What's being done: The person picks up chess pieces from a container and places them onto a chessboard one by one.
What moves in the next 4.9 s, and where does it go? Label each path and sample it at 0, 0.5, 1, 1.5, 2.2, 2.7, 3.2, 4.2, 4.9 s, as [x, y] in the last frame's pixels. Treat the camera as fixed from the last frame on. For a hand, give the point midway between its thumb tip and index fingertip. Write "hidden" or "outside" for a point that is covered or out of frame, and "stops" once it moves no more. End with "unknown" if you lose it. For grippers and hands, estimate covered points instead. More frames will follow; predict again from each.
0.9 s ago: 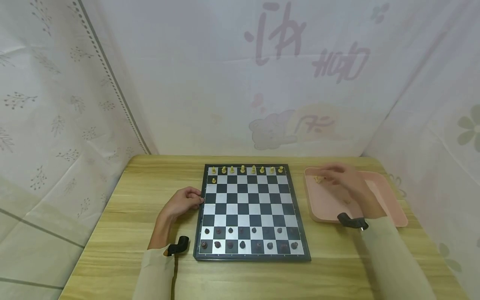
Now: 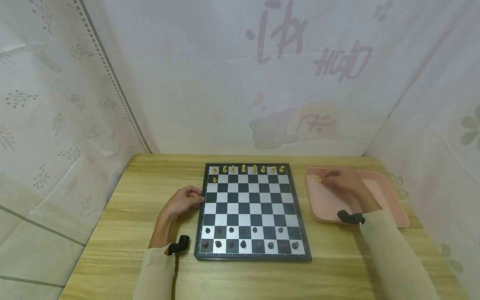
yellow chess pawn: [320, 180] [321, 180] [322, 178] [322, 175] [308, 168] [292, 168] [275, 167] [246, 170] [232, 175]
right hand: [331, 179] [331, 183] [333, 180] [330, 175] [316, 169] [301, 169] [283, 168] [254, 174] [240, 177]

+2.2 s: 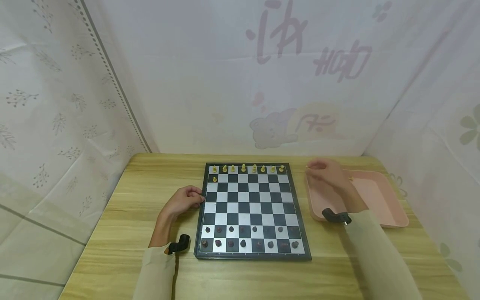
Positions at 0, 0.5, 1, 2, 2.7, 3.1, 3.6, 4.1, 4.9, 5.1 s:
yellow chess pawn: [307, 167] [291, 167] [275, 166] [246, 170] [232, 175] [227, 176] stops
right hand: [315, 169] [301, 168] [283, 168] [254, 173] [240, 177] [234, 179] [232, 181] [232, 180] [238, 177] [249, 174]

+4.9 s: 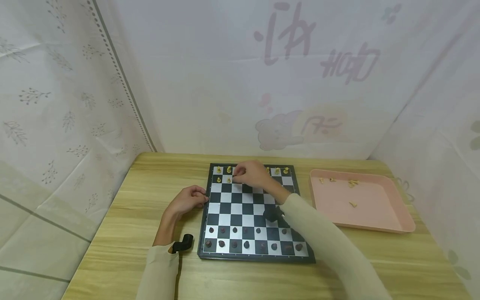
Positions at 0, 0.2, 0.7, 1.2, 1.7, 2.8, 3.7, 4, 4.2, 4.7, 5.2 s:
right hand: [242, 178] [253, 175] [286, 171] [323, 168] [335, 173] [333, 180] stops

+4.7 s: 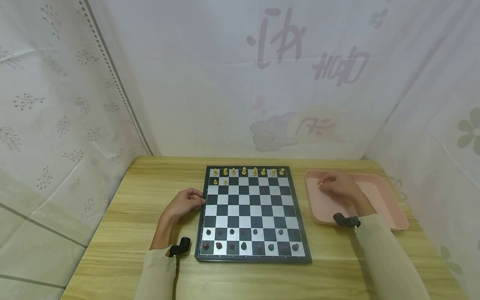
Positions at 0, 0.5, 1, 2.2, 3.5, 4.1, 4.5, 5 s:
yellow chess pawn: [321, 182] [321, 180] [314, 172] [278, 168] [245, 174] [238, 178] stops
right hand: [328, 186] [329, 183] [322, 174] [287, 168] [253, 178] [246, 180] stops

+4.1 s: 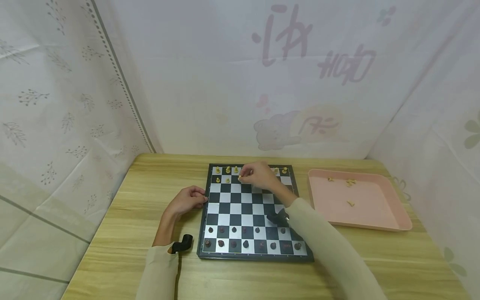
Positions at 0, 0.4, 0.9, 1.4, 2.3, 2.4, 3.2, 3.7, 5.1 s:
yellow chess pawn: hidden hidden hidden hidden hidden hidden hidden [349, 202] [339, 189]
right hand: [248, 179] [246, 179] [246, 179] [254, 175] [308, 166] [318, 167] [353, 187] [360, 197] [349, 190]

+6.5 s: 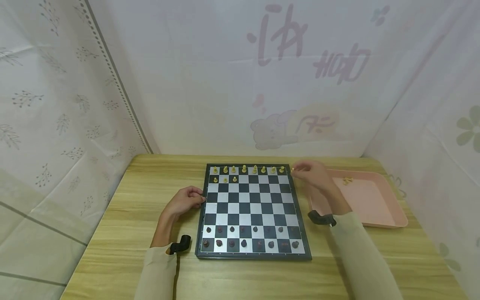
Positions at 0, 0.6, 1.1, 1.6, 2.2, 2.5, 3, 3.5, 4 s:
yellow chess pawn: [293, 169] [276, 167] [266, 168] [256, 171] [249, 174] [247, 175] [245, 177] stops
right hand: [301, 171] [285, 169] [274, 170] [263, 172] [257, 175] [255, 175] [253, 176] [262, 172] [286, 168]

